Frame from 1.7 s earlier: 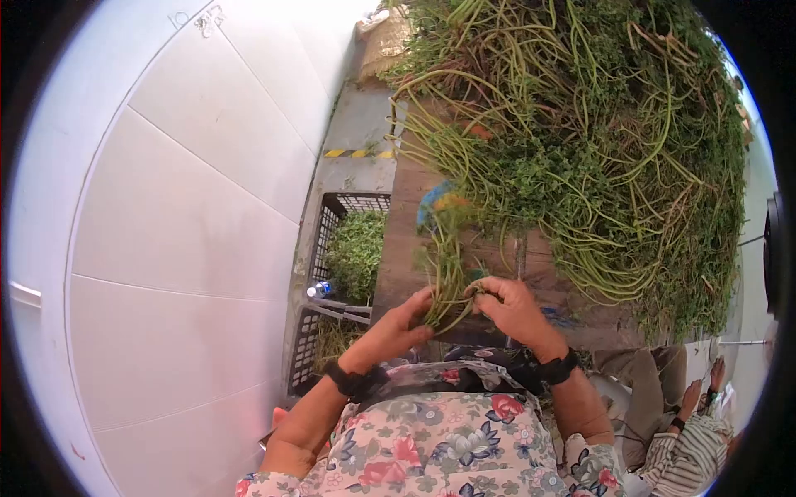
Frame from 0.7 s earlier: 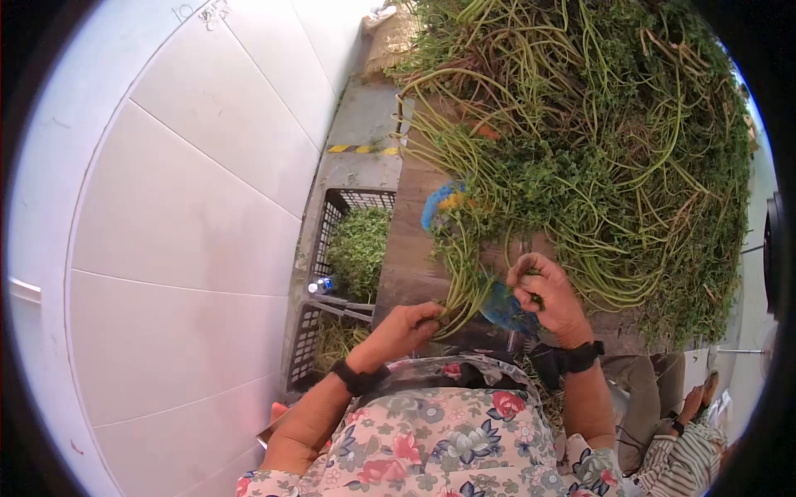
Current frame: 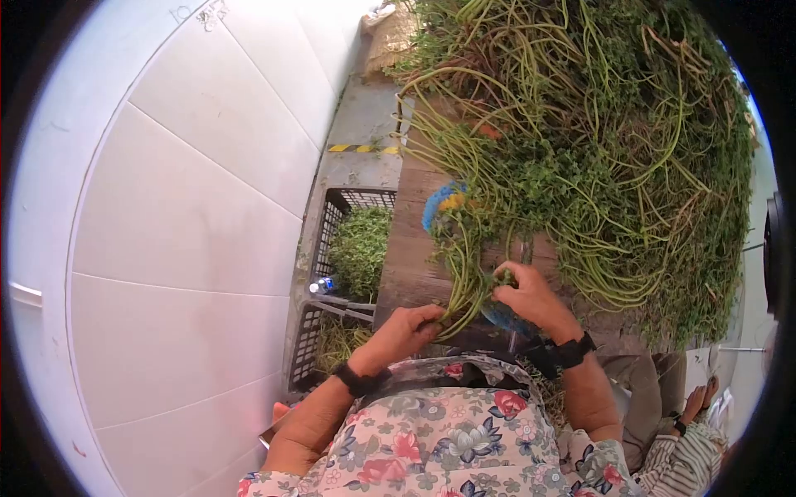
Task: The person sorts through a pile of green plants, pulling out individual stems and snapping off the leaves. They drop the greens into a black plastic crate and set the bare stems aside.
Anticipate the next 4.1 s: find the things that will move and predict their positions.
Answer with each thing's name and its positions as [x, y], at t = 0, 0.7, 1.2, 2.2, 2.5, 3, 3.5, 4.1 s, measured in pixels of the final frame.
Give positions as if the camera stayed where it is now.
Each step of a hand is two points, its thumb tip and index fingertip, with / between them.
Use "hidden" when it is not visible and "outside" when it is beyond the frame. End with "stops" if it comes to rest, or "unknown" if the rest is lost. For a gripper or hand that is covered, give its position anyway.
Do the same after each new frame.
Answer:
handful of green leafy sprigs: [506, 280] [533, 268] [493, 282] [556, 264] [512, 291] [513, 304] [514, 317] [540, 302]
right hand: [497, 291]/[495, 277] [530, 274]/[524, 264] [487, 287]/[489, 274] [549, 261]/[542, 261] [493, 292]/[488, 291] [485, 318]/[479, 309] [506, 315]/[505, 306] [526, 296]/[518, 295]

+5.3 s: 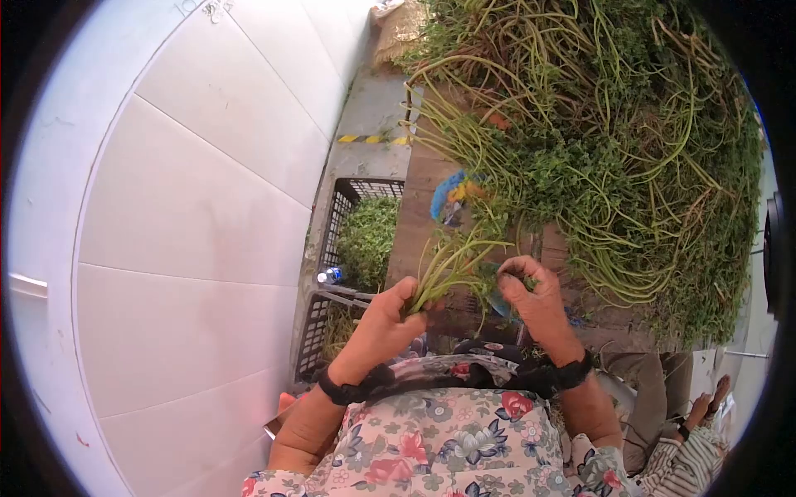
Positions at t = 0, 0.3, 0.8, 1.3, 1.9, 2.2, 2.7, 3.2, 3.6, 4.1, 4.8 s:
bunch of green stems: [450, 267] [457, 274] [459, 275] [463, 268] [435, 267] [451, 256] [454, 267] [461, 271] [449, 275] [457, 277] [391, 279]
handful of green leafy sprigs: [526, 282] [503, 296] [494, 306] [487, 309] [547, 283] [516, 289] [483, 306] [484, 305] [495, 300] [478, 310] [526, 299]
left hand: [425, 315]/[430, 304] [430, 320]/[434, 309] [442, 300]/[442, 295] [445, 294]/[450, 292] [416, 286]/[422, 283] [436, 284]/[442, 276] [446, 298]/[445, 284] [453, 302]/[453, 289] [439, 308]/[437, 297] [445, 311]/[440, 300] [371, 317]/[377, 301]
right hand: [501, 277]/[499, 269] [482, 305]/[481, 287] [475, 315]/[470, 301] [470, 315]/[458, 300] [550, 283]/[545, 282] [502, 295]/[492, 290] [462, 312]/[456, 293] [468, 311]/[460, 300] [478, 311]/[467, 301] [462, 315]/[453, 303] [506, 295]/[503, 303]

